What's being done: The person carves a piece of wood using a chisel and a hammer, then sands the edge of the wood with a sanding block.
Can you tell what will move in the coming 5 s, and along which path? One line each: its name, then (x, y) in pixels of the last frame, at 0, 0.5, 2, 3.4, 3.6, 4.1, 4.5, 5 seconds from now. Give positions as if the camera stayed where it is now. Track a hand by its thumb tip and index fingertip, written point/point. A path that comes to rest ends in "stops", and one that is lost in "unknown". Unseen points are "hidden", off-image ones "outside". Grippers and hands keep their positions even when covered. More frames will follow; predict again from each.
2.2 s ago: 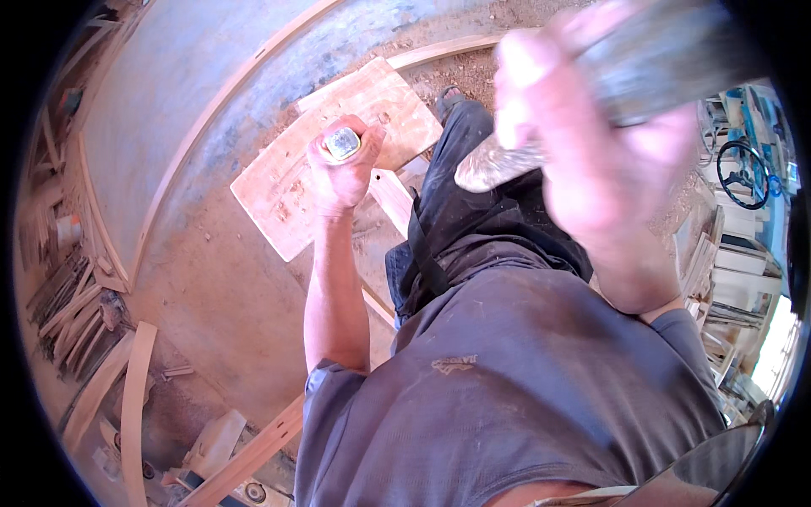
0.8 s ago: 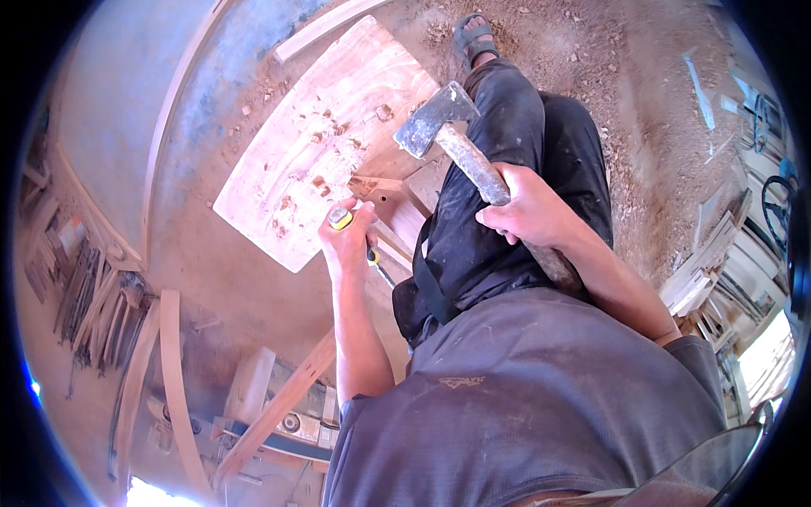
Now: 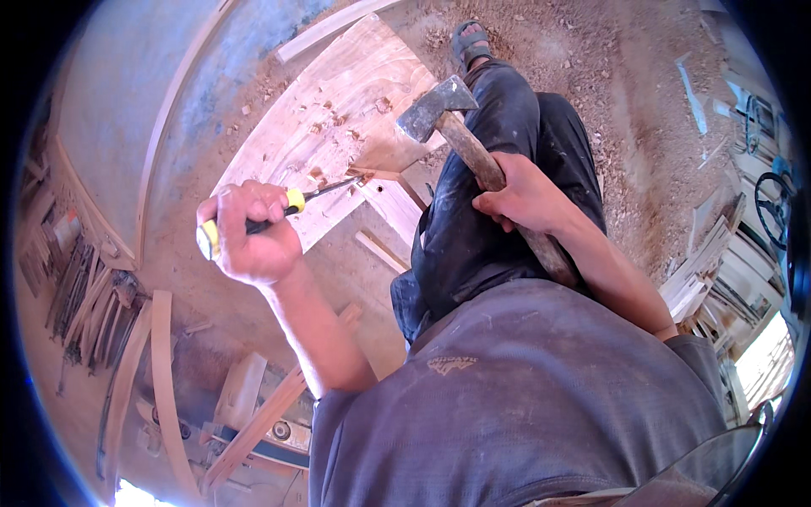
chisel with yellow and black handle: (281, 205) (293, 159) (218, 211) (289, 233) (311, 211) (335, 213) (339, 221) (320, 207)
hatchet-style hammer with wooden handle: (471, 155) (478, 158) (486, 168) (487, 165) (500, 152) (373, 243) (406, 216) (404, 201)
left hand: (223, 200)/(241, 219) (286, 102)/(286, 116) (165, 223)/(148, 212) (290, 192)/(282, 208) (371, 173)/(348, 194) (378, 181)/(369, 190) (378, 175)/(369, 198) (357, 170)/(345, 161)
right hand: (478, 203)/(481, 191) (477, 202)/(481, 188) (488, 212)/(496, 195) (490, 212)/(495, 187) (498, 212)/(506, 170) (482, 258)/(468, 233) (493, 245)/(496, 231) (488, 240)/(482, 196)

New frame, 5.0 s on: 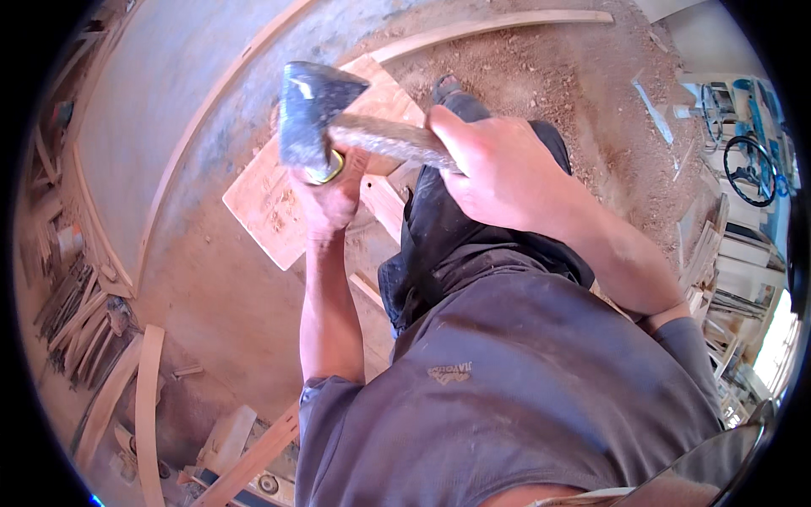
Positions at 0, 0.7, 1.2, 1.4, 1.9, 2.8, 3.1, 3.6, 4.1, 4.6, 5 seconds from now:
chisel with yellow and black handle: (324, 169) (297, 164) (303, 179) (309, 182) (334, 158) (276, 179) (296, 177) (298, 168) (311, 153) (300, 163) (255, 229)
hatchet-style hammer with wooden handle: (387, 138) (457, 169) (460, 163) (490, 59) (370, 101) (467, 166) (465, 163) (466, 163) (352, 128) (367, 124) (486, 162)
left hand: (355, 141)/(346, 135) (270, 149)/(270, 174) (326, 154)/(317, 165) (341, 156)/(331, 163) (367, 149)/(358, 135) (268, 157)/(260, 152) (273, 156)/(272, 171) (291, 136)/(287, 152) (336, 125)/(327, 136) (328, 127)/(323, 138) (219, 220)/(229, 237)
right hand: (450, 169)/(440, 133) (475, 204)/(472, 192) (474, 197)/(474, 182) (458, 104)/(464, 84) (429, 163)/(421, 123) (479, 205)/(477, 191) (478, 203)/(472, 184) (478, 202)/(475, 185) (420, 142)/(418, 107) (423, 161)/(420, 130) (486, 204)/(487, 186)

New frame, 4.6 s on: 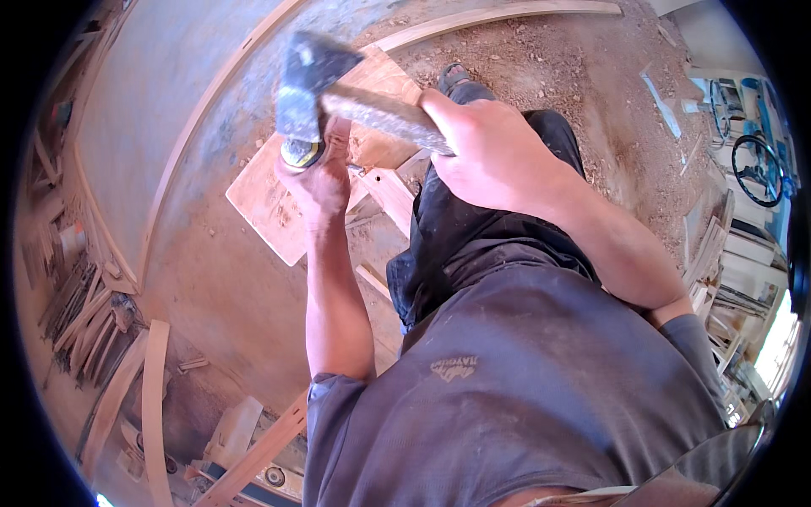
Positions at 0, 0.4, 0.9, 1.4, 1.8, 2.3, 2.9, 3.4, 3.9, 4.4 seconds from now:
chisel with yellow and black handle: (308, 155) (262, 226) (292, 208) (278, 187) (290, 195) (304, 208) (311, 188) (314, 178) (365, 245) (371, 210)
hatchet-style hammer with wooden handle: (380, 114) (500, 155) (495, 155) (488, 149) (458, 155) (449, 136) (338, 169) (343, 171) (448, 156) (512, 154)
left hand: (338, 117)/(332, 128) (224, 217)/(234, 235) (263, 200)/(248, 200) (290, 164)/(273, 168) (272, 175)/(256, 183) (304, 176)/(293, 185) (350, 160)/(329, 152) (361, 161)/(336, 141) (394, 211)/(388, 219) (401, 203)/(365, 209)
right hand: (439, 154)/(436, 122) (500, 198)/(501, 179) (494, 193)/(493, 173) (493, 192)/(492, 173) (478, 200)/(477, 175) (465, 187)/(465, 157) (419, 186)/(399, 153) (424, 192)/(401, 157) (483, 200)/(479, 170) (511, 194)/(509, 173)

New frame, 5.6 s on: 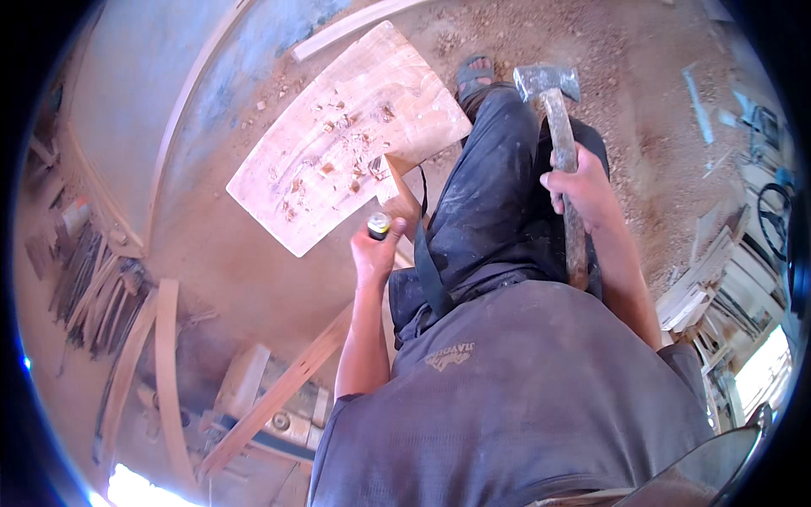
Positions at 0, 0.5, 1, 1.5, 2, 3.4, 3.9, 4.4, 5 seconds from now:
chisel with yellow and black handle: (379, 228) (273, 225) (291, 189) (283, 191) (292, 209) (317, 176) (293, 196) (309, 171) (315, 161)
hatchet-style hammer with wooden handle: (561, 139) (510, 185) (489, 196) (489, 195) (489, 195) (338, 189) (486, 182) (476, 167) (298, 193)
left hand: (400, 219)/(387, 222) (265, 224)/(238, 189) (293, 177)/(260, 164) (283, 175)/(257, 172) (280, 188)/(278, 205) (345, 162)/(330, 155) (284, 173)/(271, 184) (333, 150)/(323, 155) (356, 149)/(350, 141)
right hand: (546, 177)/(553, 160) (503, 243)/(513, 216) (493, 250)/(496, 216) (495, 246)/(497, 213) (496, 246)/(498, 214) (426, 220)/(405, 186) (498, 241)/(508, 204) (489, 234)/(499, 187) (419, 233)/(392, 203)

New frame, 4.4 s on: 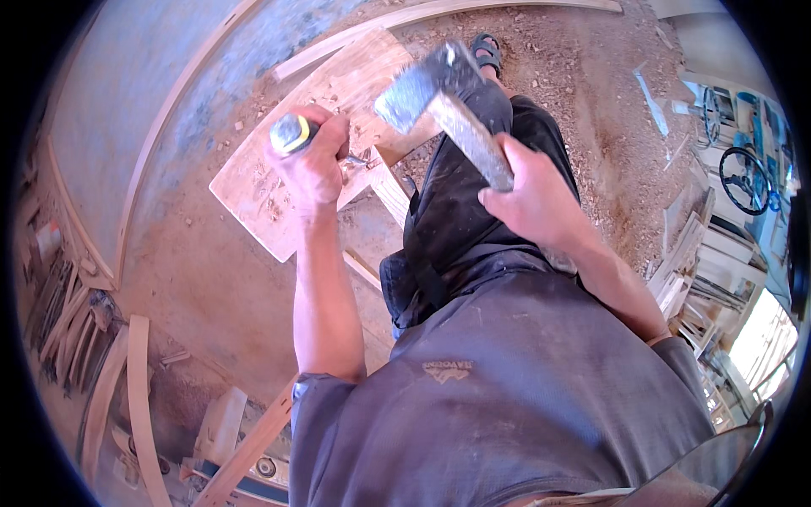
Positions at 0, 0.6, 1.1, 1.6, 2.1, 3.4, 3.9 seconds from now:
chisel with yellow and black handle: (310, 142) (316, 135) (273, 191) (304, 160) (279, 165) (342, 142) (366, 117)
hatchet-style hammer with wooden handle: (468, 136) (331, 105) (472, 129) (486, 129) (475, 137) (444, 63) (541, 62)
left hand: (335, 122)/(327, 125) (356, 124)/(351, 116) (258, 171)/(241, 183) (283, 138)/(273, 146) (226, 145)/(233, 158) (401, 129)/(375, 127) (419, 120)/(395, 125)
right hand: (487, 194)/(489, 154) (440, 156)/(422, 114) (482, 181)/(484, 142) (492, 188)/(490, 160) (488, 191)/(485, 164) (472, 157)/(488, 106) (492, 134)/(503, 68)

